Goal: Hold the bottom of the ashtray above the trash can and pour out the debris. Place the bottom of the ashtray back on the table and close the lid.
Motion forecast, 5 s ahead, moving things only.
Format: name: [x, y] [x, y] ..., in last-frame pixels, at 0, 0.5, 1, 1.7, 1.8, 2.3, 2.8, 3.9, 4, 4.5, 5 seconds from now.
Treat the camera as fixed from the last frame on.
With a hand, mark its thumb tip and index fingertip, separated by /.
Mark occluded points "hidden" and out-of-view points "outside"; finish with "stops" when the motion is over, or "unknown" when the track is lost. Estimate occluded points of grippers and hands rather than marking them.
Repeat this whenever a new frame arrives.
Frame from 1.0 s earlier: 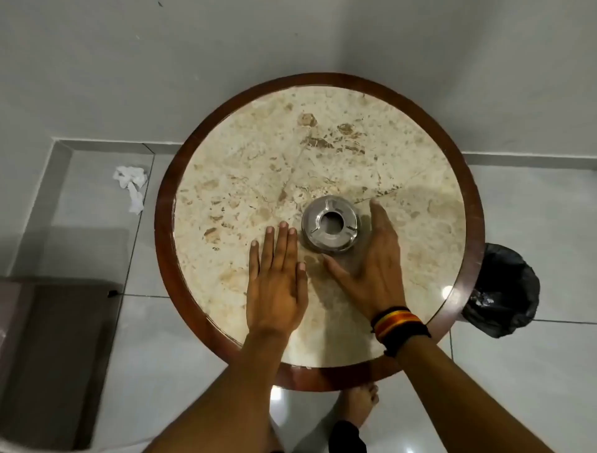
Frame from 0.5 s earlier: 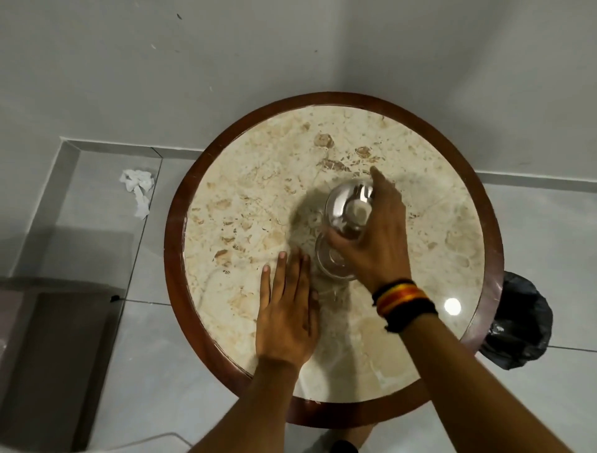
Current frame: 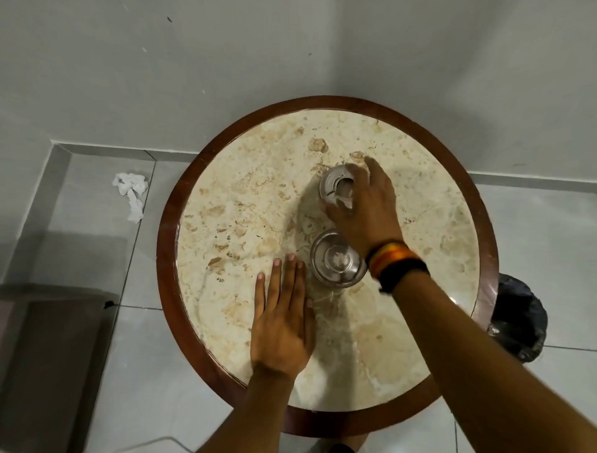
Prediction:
steel ashtray lid with hole: [344, 188] [347, 190] [347, 190] [347, 190] [347, 190] [347, 190] [347, 190] [339, 196] [339, 196] [359, 176] [342, 261]
steel ashtray bowl: [338, 259] [359, 259] [554, 320] [511, 336] [501, 334] [424, 246] [353, 258] [353, 258] [353, 258] [353, 258] hidden
left hand: [306, 301]/[296, 264] [306, 299]/[296, 263] [325, 280]/[315, 242] [324, 281]/[315, 242] [325, 281]/[316, 242] [320, 278]/[313, 241] [317, 278]/[310, 243] [321, 276]/[313, 245] [321, 278]/[314, 245] [319, 274]/[313, 245] [320, 280]/[308, 246]
right hand: [329, 204]/[350, 168] [366, 298]/[361, 290] [565, 339]/[560, 337] [508, 346]/[502, 345] [506, 343]/[498, 343] [445, 289]/[442, 280] [371, 286]/[371, 275] [326, 218]/[351, 169] [325, 216]/[353, 166] [330, 198]/[365, 139] [324, 289]/[340, 227]

